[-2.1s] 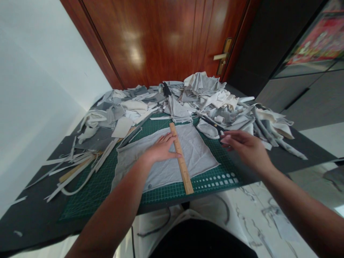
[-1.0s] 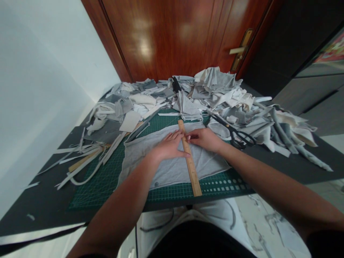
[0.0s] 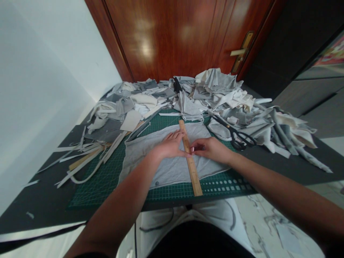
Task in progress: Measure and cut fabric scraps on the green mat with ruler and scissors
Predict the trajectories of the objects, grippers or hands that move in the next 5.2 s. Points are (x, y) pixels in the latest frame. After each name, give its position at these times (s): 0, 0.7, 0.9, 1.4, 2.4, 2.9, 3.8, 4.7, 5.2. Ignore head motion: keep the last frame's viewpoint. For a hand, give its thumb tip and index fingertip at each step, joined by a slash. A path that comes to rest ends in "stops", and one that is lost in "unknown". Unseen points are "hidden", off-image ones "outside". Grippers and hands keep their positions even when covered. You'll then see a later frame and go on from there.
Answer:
pink tailor's chalk: (192, 149) (189, 138) (189, 137) (187, 131) (185, 121) (185, 117) (189, 136) (197, 161) (199, 168)
right hand: (193, 154)/(191, 151) (190, 142)/(188, 141) (189, 141)/(187, 140) (187, 135)/(185, 132) (184, 125)/(183, 122) (185, 121)/(183, 118) (190, 139)/(187, 137) (198, 166)/(193, 165) (200, 174)/(193, 169)

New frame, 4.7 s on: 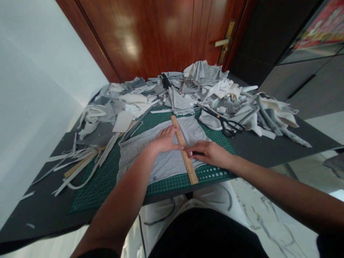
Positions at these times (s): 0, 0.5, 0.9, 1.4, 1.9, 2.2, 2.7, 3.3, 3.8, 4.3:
pink tailor's chalk: (190, 153) (192, 159) (196, 168) (198, 174) (192, 160) (198, 174) (191, 154) (189, 151) (187, 143) (180, 129)
right hand: (191, 158)/(187, 157) (194, 164)/(187, 161) (197, 174)/(190, 169) (200, 180)/(193, 175) (193, 163)/(188, 160) (199, 179)/(193, 175) (192, 159)/(188, 156) (191, 155)/(187, 153) (188, 146)/(184, 145) (181, 131)/(178, 130)

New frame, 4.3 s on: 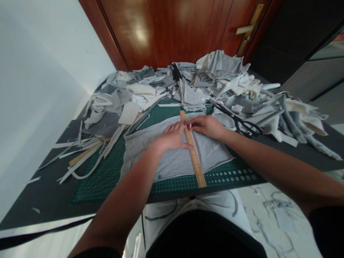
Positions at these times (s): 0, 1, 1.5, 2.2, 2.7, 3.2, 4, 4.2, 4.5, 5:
wooden ruler: (192, 147) (192, 147) (185, 151) (180, 149) (161, 149) (164, 154) stops
pink tailor's chalk: (190, 125) (185, 110) (299, 137) (311, 156) stops
black scissors: (235, 118) (235, 118) (235, 118) (235, 118) (235, 118) (235, 118) (236, 121) (244, 125) (274, 118) (199, 170)
left hand: (194, 149)/(187, 125) (193, 149)/(188, 127) (185, 139)/(184, 132) (182, 135)/(184, 125) (164, 136)/(166, 125) (168, 148)/(171, 139) (159, 157)/(162, 150) (159, 157)/(161, 151) (159, 153)/(163, 148) (223, 175)/(211, 174)
right hand: (191, 129)/(187, 126) (185, 112)/(182, 109) (293, 138)/(295, 133) (240, 157)/(231, 148) (204, 160)/(195, 147) (253, 149)/(250, 143) (242, 140)/(243, 139) (250, 134)/(252, 136) (300, 127)/(293, 135) (249, 197)/(234, 205)

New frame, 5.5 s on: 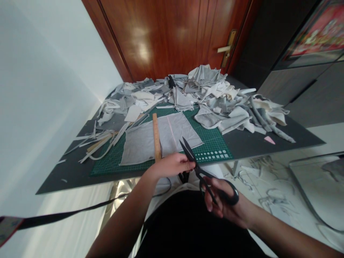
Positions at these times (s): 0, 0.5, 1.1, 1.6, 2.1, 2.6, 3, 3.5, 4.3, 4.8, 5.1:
black scissors: (197, 168) (201, 179) (189, 175) (188, 175) (187, 173) (187, 172) (187, 170) (185, 167) (183, 164) (181, 162) (181, 161)
left hand: (197, 165)/(190, 171) (173, 153)/(173, 153) (173, 155)/(173, 154) (176, 154)/(176, 155) stops
right hand: (210, 181)/(203, 192) (206, 205)/(202, 207) (190, 186)/(188, 201) (189, 187)/(186, 200) (188, 183)/(187, 198) (187, 184)/(187, 199) (187, 184)/(188, 198) (185, 182)/(188, 195) (183, 177)/(186, 191) (182, 176)/(184, 189) (181, 174)/(183, 186)

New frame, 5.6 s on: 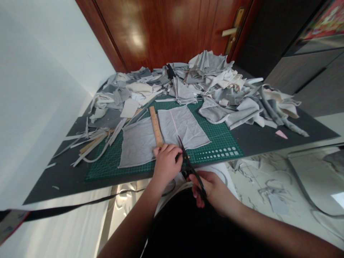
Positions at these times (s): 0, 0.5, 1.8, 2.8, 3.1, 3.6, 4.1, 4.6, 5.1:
black scissors: (187, 158) (184, 154) (181, 145) (178, 138) (178, 136) (177, 133) (176, 130) (175, 128) (174, 126)
right hand: (188, 174)/(191, 185) (187, 169)/(190, 180) (181, 159)/(185, 170) (180, 149)/(183, 160) (177, 147)/(183, 160) (176, 142)/(182, 157) (175, 138)/(181, 150) (174, 135)/(179, 147) (173, 132)/(179, 142)

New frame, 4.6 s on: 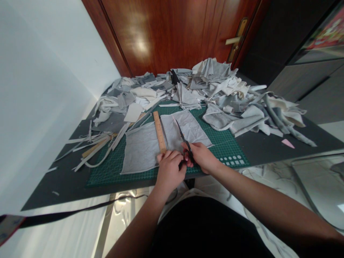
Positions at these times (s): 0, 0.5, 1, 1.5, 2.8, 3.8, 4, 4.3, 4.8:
wooden ruler: (161, 138) (161, 138) (161, 138) (161, 138) (161, 138) (159, 138) (164, 139) (161, 142) (124, 144)
black scissors: (182, 135) (181, 133) (181, 130) (181, 127) (178, 117) (226, 122) (227, 123) (233, 126) (233, 126)
large light grey fabric piece: (166, 140) (166, 140) (165, 140) (164, 140) (154, 143) stops
small light grey fabric offcut: hidden hidden hidden hidden (188, 117) (219, 126) stops
left hand: (184, 162)/(186, 164) (184, 162)/(186, 163) (184, 161)/(186, 164) (184, 162)/(186, 164) (183, 163)/(186, 164) (180, 151)/(181, 143) (184, 147)/(186, 142) (164, 142)/(167, 138) (125, 148)/(131, 143)
right hand: (179, 142)/(184, 154) (178, 138)/(184, 149) (178, 135)/(183, 144) (179, 132)/(182, 140) (177, 120)/(179, 128) (228, 131)/(232, 134) (231, 133)/(234, 135) (190, 149)/(185, 139) (202, 165)/(193, 153)

